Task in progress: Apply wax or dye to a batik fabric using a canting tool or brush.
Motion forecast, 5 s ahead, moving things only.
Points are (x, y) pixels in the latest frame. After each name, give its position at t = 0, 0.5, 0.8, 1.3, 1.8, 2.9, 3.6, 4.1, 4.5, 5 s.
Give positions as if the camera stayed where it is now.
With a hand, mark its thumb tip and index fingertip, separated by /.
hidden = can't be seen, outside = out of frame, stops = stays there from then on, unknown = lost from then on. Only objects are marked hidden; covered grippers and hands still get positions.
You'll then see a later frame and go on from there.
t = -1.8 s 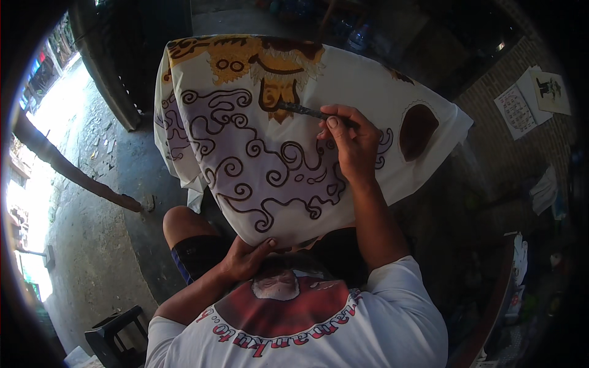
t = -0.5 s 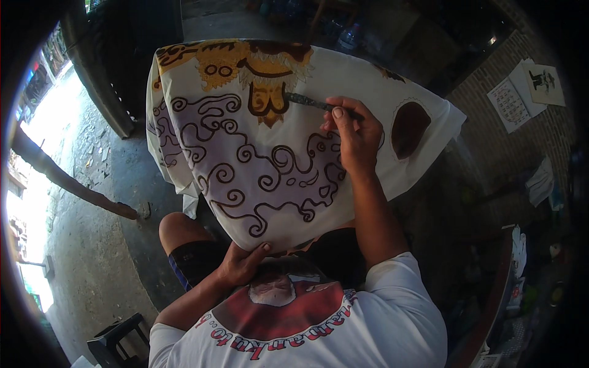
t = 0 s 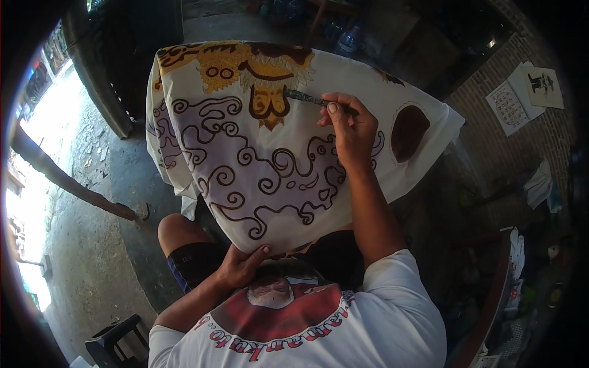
dark wax brush: (321, 102) (320, 106) (327, 106) (316, 105) (315, 105) (317, 105) (319, 109) (313, 113) stops
right hand: (332, 103)/(326, 98) (331, 108)/(325, 102) (339, 108)/(333, 101) (324, 106)/(319, 99) (324, 106)/(318, 101) (326, 107)/(320, 99) (330, 111)/(324, 104) (322, 115)/(316, 108) stops

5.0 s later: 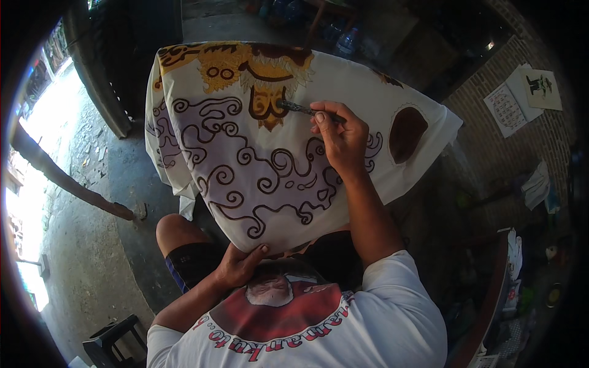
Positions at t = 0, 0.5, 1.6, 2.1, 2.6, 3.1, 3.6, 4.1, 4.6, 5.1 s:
dark wax brush: (311, 112) (315, 111) (318, 115) (315, 115) (326, 120) (342, 176) (400, 183) (403, 200) (405, 212) (390, 207)
white patterned batik fabric: (283, 144) (283, 143) (282, 143) (283, 143) (282, 144) (284, 142) (285, 139) (306, 141) (291, 139) (295, 138)
left hand: (267, 249)/(273, 234) (266, 249)/(272, 233) (266, 248)/(273, 234) (266, 248)/(273, 233) (264, 246)/(269, 230) (253, 228)/(262, 225) (247, 220)/(251, 218) (243, 229)/(250, 222) (251, 234)/(262, 219) (254, 233)/(264, 215)
right hand: (320, 114)/(314, 108) (323, 113)/(318, 106) (326, 116)/(321, 111) (325, 116)/(320, 112) (345, 121)/(337, 116) (386, 166)/(361, 168) (421, 201)/(412, 193) (418, 210)/(416, 208) (404, 203)/(399, 194) (387, 197)/(380, 188)

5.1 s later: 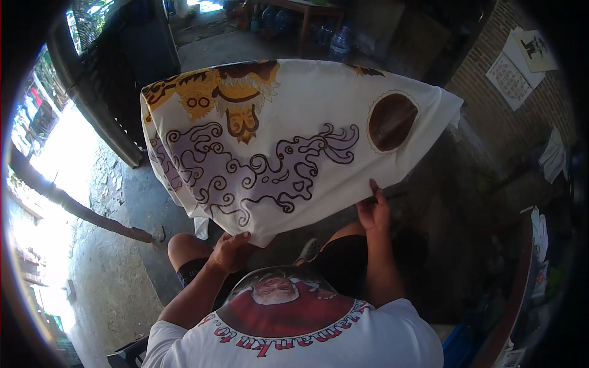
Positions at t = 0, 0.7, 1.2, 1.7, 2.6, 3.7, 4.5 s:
dark wax brush: (385, 198) (441, 159) (493, 115) (523, 138) hidden hidden hidden
white patterned batik fabric: (276, 145) (272, 140) (266, 103) (307, 148) (282, 182) (255, 163) (268, 168)
left hand: (247, 234)/(256, 218) (152, 198)/(164, 187) (50, 167)/(60, 153) (84, 292)/(55, 276) (203, 263)/(211, 256) (210, 260)/(210, 260) (196, 247)/(209, 242)
right hand: (380, 188)/(372, 180) (439, 182)/(439, 168) (471, 93)/(470, 83) (511, 121)/(509, 110) (412, 204)/(412, 196) (412, 261)/(411, 262) (420, 277)/(417, 270)

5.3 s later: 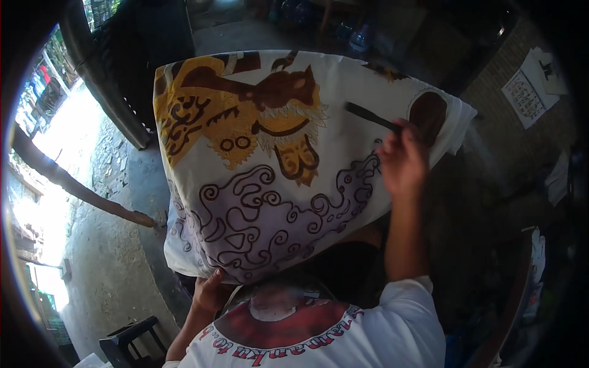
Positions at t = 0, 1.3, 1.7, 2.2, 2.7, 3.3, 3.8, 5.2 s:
dark wax brush: (379, 121) (287, 106) (278, 109) (272, 110) (270, 110) (274, 111) (274, 112) (265, 105)
white patterned batik fabric: (294, 175) (285, 173) (285, 173) (283, 172) (284, 172) (285, 171) (284, 172) hidden
left hand: (220, 271)/(227, 250) (221, 281)/(228, 260) stops
right hand: (411, 134)/(400, 120) (299, 110)/(296, 99) (287, 115)/(283, 102) (278, 116)/(273, 104) (276, 116)/(272, 105) (280, 116)/(276, 104) (281, 116)/(277, 105) (272, 109)/(268, 98)

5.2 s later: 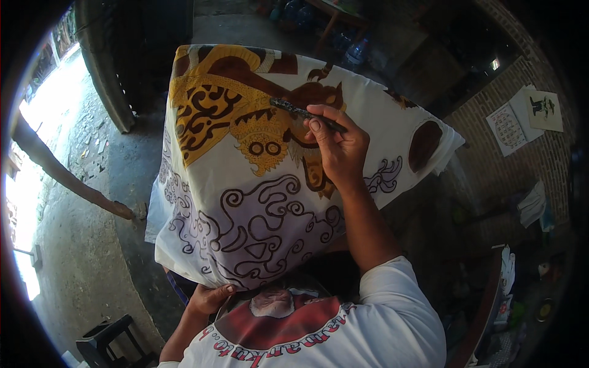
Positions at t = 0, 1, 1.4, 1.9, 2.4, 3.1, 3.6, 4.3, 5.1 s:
dark wax brush: (307, 115) (299, 109) (298, 110) (301, 110) (304, 108) (293, 115) (292, 114) (291, 114) (296, 115)
right hand: (314, 121)/(312, 109) (303, 116)/(302, 104) (303, 115)/(301, 104) (307, 114)/(305, 102) (308, 112)/(308, 100) (298, 121)/(296, 109) (296, 121)/(294, 108) (297, 119)/(295, 107) (301, 121)/(299, 109)

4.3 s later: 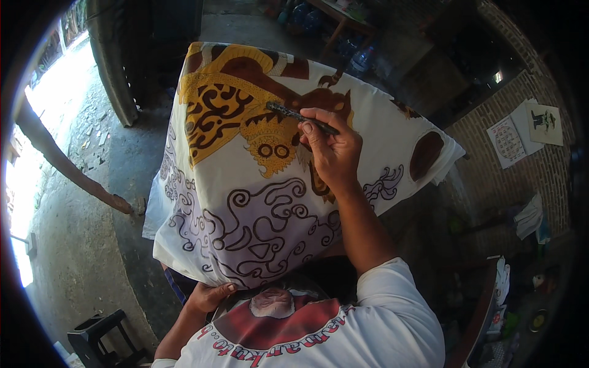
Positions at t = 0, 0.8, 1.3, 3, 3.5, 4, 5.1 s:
dark wax brush: (302, 119) (307, 119) (301, 119) (287, 123) (289, 120) (292, 120) (294, 118)
right hand: (307, 124)/(306, 112) (311, 126)/(310, 114) (306, 125)/(305, 113) (292, 128)/(289, 117) (293, 125)/(290, 114) (297, 124)/(295, 115) (298, 123)/(296, 112)

